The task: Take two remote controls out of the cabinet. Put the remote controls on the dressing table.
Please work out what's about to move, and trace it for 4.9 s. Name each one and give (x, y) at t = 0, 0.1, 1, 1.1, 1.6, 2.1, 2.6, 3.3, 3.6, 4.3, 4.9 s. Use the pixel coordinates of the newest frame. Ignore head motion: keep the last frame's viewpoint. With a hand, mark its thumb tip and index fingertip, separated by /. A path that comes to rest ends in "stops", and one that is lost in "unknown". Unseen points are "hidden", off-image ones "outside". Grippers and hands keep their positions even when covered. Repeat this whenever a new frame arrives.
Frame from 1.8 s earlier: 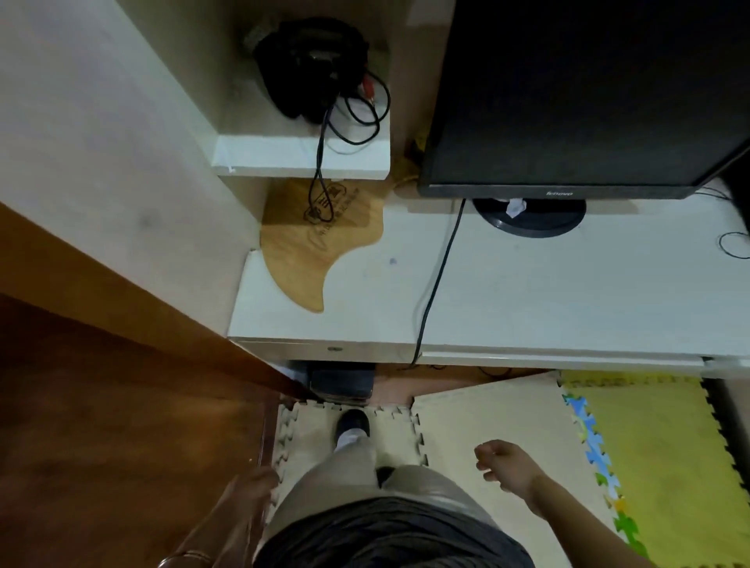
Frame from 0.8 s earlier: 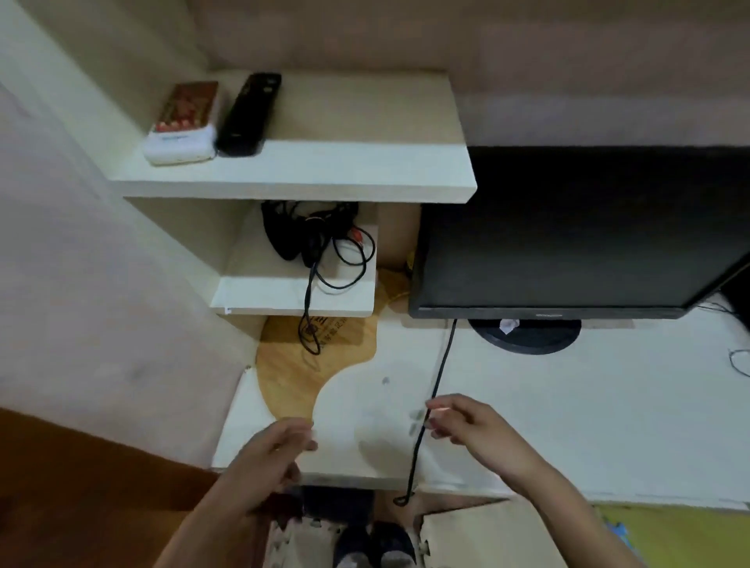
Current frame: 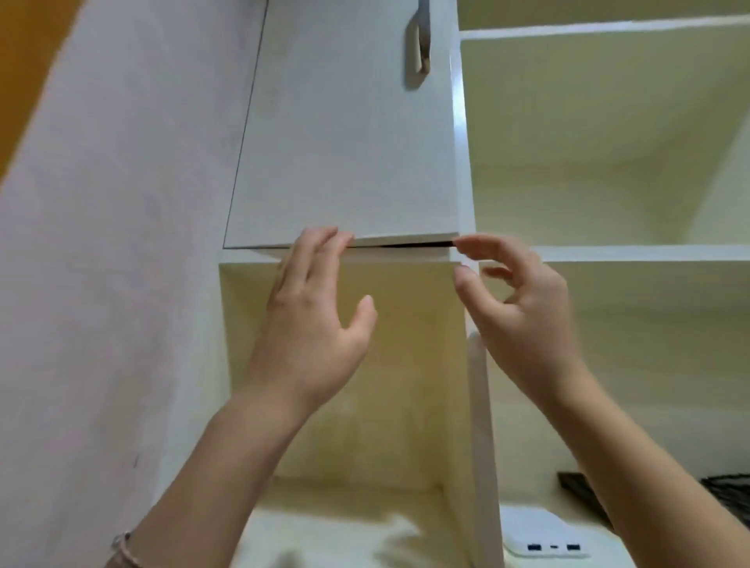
white cabinet door with metal handle: (349, 100) (345, 98) (344, 14) outside outside outside (154, 14) (154, 14) (154, 14) hidden hidden
red and white remote control: hidden hidden hidden hidden (313, 240) (313, 240) (313, 240) (323, 216) (326, 207) outside hidden
black remote control: hidden hidden (404, 237) (404, 237) (404, 237) (404, 237) (404, 237) (406, 245) (403, 237) outside hidden
left hand: (374, 291)/(354, 228) (378, 263)/(358, 195) (359, 211)/(377, 129) (344, 177)/(351, 79) (117, 70)/outside (61, 49)/outside (330, 207)/(322, 207) (332, 252)/(322, 261) (350, 207)/(328, 218) outside unknown
right hand: (452, 262)/(443, 234) (443, 215)/(453, 174) (463, 90)/(473, 60) (440, 60)/(437, 23) (188, 154)/(165, 110) (176, 200)/(151, 144) (403, 200)/(392, 201) (386, 250)/(388, 261) (388, 234)/(394, 234) outside unknown

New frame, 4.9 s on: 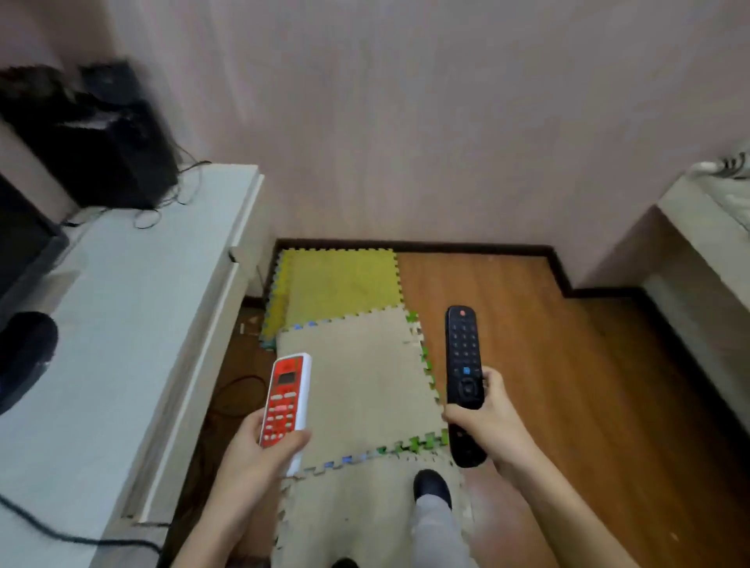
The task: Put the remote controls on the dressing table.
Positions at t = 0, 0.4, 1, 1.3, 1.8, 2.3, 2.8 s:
red and white remote control: (286, 410) (485, 352) (628, 270) (717, 220) outside outside outside
black remote control: (465, 384) (639, 442) outside outside outside outside outside
left hand: (319, 434)/(300, 418) (507, 375)/(489, 356) (632, 282)/(636, 265) (717, 226)/(726, 212) outside outside outside
right hand: (442, 413)/(456, 375) (627, 455)/(635, 442) (734, 348)/outside outside outside outside outside

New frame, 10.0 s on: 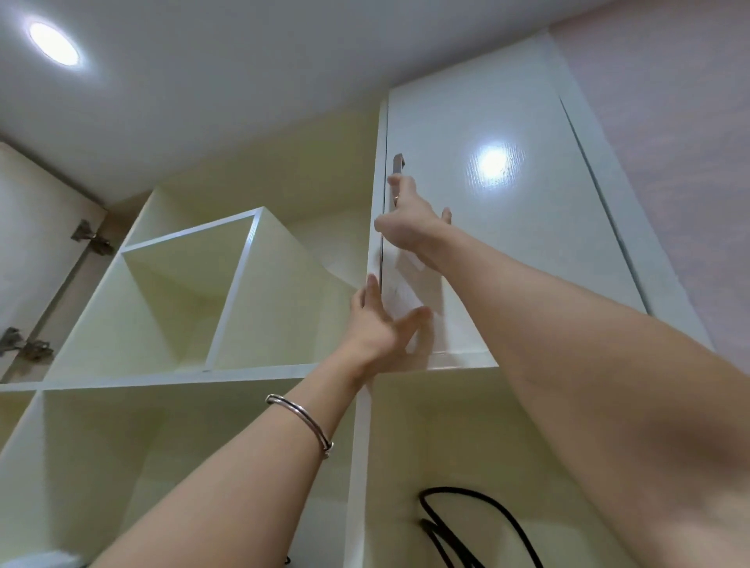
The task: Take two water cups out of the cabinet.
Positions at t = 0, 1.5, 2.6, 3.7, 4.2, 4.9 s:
white cabinet door with metal handle: (498, 199) outside (671, 76) (671, 76) (671, 76) hidden
blue cartoon water bottle: hidden (549, 242) (434, 298) (410, 249) (134, 319) hidden
clear plastic water bottle: hidden (651, 148) (498, 280) (494, 213) (336, 305) hidden
left hand: (439, 303)/(380, 272) outside (462, 321)/(425, 281) (461, 257)/(398, 233) (176, 425)/(95, 282) unknown
right hand: (387, 225)/(386, 186) outside (491, 295)/(516, 259) (464, 250)/(524, 179) (261, 375)/(367, 270) unknown

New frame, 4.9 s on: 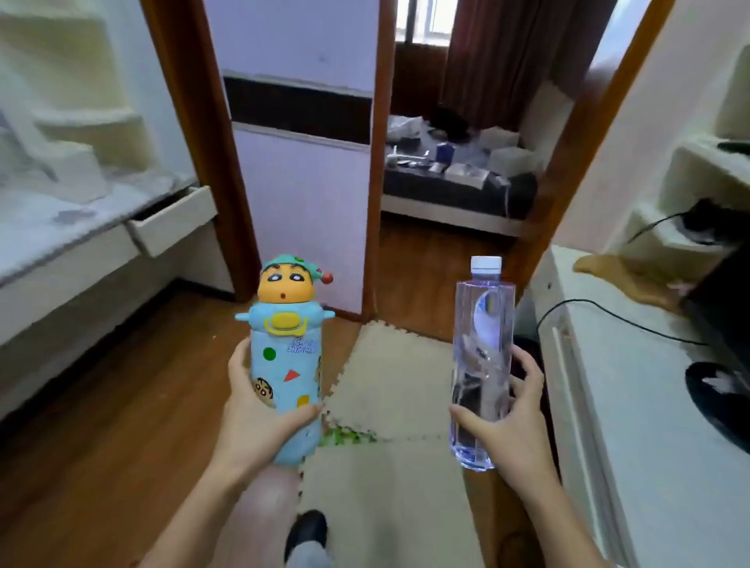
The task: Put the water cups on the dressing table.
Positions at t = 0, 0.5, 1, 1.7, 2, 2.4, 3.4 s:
blue cartoon water bottle: (287, 361) (7, 415) outside outside outside outside outside
clear plastic water bottle: (482, 365) (225, 348) (140, 300) (107, 226) (47, 207) outside outside
left hand: (326, 408)/(266, 331) (51, 432)/outside outside (19, 264)/outside outside outside outside
right hand: (446, 417)/(497, 344) (199, 389)/(217, 340) (120, 328)/(126, 293) (100, 242)/(99, 223) (44, 224)/(37, 203) outside outside

